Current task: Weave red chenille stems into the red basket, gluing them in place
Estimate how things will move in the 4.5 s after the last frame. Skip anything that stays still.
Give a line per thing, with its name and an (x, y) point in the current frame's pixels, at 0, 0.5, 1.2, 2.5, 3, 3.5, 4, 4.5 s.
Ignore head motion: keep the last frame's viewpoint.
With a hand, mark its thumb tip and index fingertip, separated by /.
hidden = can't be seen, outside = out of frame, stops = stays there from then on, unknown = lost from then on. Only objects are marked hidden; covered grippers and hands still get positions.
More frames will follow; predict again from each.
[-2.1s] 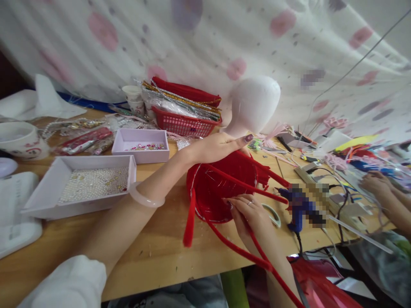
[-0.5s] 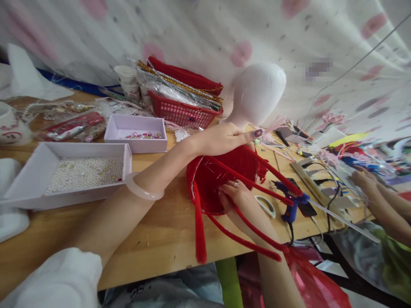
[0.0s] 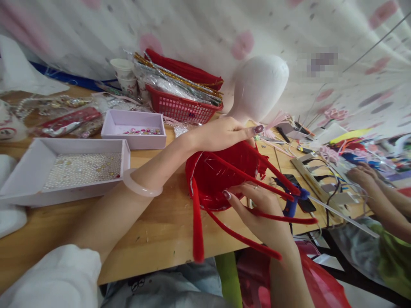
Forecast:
red chenille basket: (222, 174) (222, 174) (223, 175) (225, 179) (234, 177) (223, 174) stops
left hand: (269, 127)/(255, 149) (268, 129)/(254, 150) (267, 133)/(254, 151) (273, 135)/(260, 155) (276, 134)/(259, 158) (271, 132)/(265, 144) (268, 132)/(259, 141) (268, 134)/(260, 141)
right hand: (229, 194)/(225, 195) (229, 190)/(225, 199) (234, 200)/(228, 204) unknown

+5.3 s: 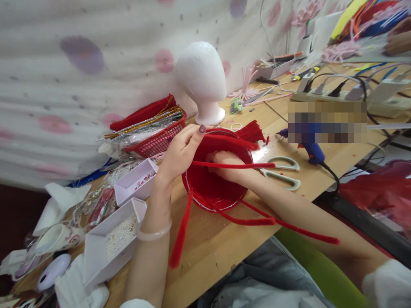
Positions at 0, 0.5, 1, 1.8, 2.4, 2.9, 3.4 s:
left hand: (206, 126)/(217, 128) (206, 126)/(217, 128) (205, 125)/(217, 128) (207, 126)/(219, 129) (208, 127)/(217, 129) (210, 127)/(220, 130) (214, 129)/(222, 133)
right hand: (209, 167)/(208, 166) (208, 167)/(207, 165) (210, 161)/(210, 164) (205, 162)/(206, 164) (209, 162)/(206, 165) (224, 175)/(211, 174) (221, 174)/(209, 173)

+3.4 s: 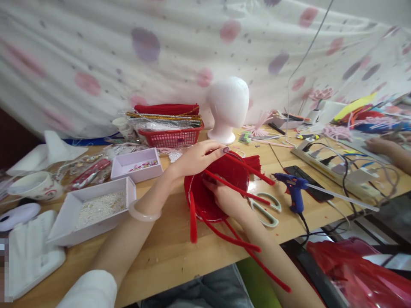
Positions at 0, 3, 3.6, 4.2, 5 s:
red chenille basket: (216, 186) (219, 173) stops
left hand: (231, 148)/(233, 154) outside outside outside outside
right hand: (215, 188)/(204, 183) (210, 183)/(202, 180) (211, 186)/(202, 179) (210, 184)/(201, 179) (203, 191)/(202, 182)

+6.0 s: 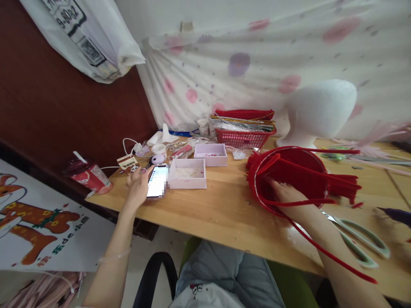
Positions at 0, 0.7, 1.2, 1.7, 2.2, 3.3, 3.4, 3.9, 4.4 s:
red chenille basket: (288, 181) (282, 176) (283, 176) (284, 175) (279, 175) (261, 183) stops
left hand: (144, 170)/(154, 168) (152, 180)/(150, 172) (153, 187)/(147, 170) (229, 206)/(224, 193) (263, 192)/(244, 175) (159, 191)/(134, 169) (163, 192)/(137, 171) (166, 186)/(143, 167) (166, 185)/(144, 168)
right hand: (262, 192)/(262, 184) (268, 182)/(262, 186) unknown

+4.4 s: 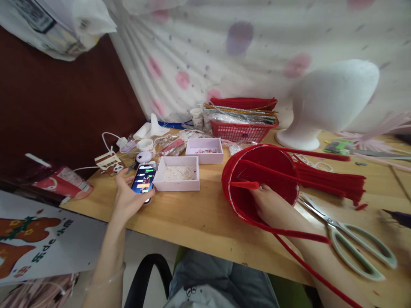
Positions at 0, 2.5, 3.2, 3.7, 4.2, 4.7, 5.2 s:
red chenille basket: (260, 185) (256, 185) (259, 189) (263, 188) (263, 189) (267, 187) (270, 186)
left hand: (153, 187)/(127, 169) (201, 235)/(171, 196) (229, 208)/(219, 179) (231, 214)/(223, 181) (231, 215)/(223, 183) (188, 211)/(189, 199) (147, 208)/(138, 197)
right hand: (262, 201)/(241, 185) (257, 202)/(238, 185) (267, 211)/(245, 200) (265, 211)/(244, 204) (260, 208)/(244, 206) (261, 206)/(243, 185) (258, 204)/(242, 187)

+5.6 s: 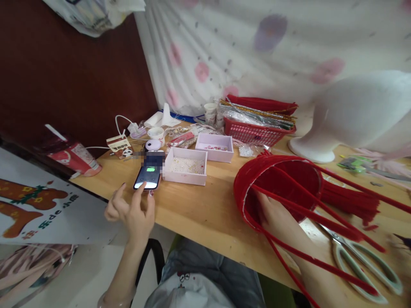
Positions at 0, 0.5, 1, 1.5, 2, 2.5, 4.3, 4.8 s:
left hand: (150, 193)/(146, 184) (149, 194)/(144, 184) (149, 193)/(145, 184) (150, 193)/(145, 184) (150, 193)/(144, 184) (149, 194)/(145, 185) (239, 217)/(234, 192) (237, 218)/(237, 198)
right hand: (259, 207)/(246, 190) (262, 209)/(245, 197) (259, 211)/(245, 193) (259, 209)/(245, 188) (260, 205)/(247, 189) (259, 204)/(246, 189) (265, 211)/(250, 206) unknown

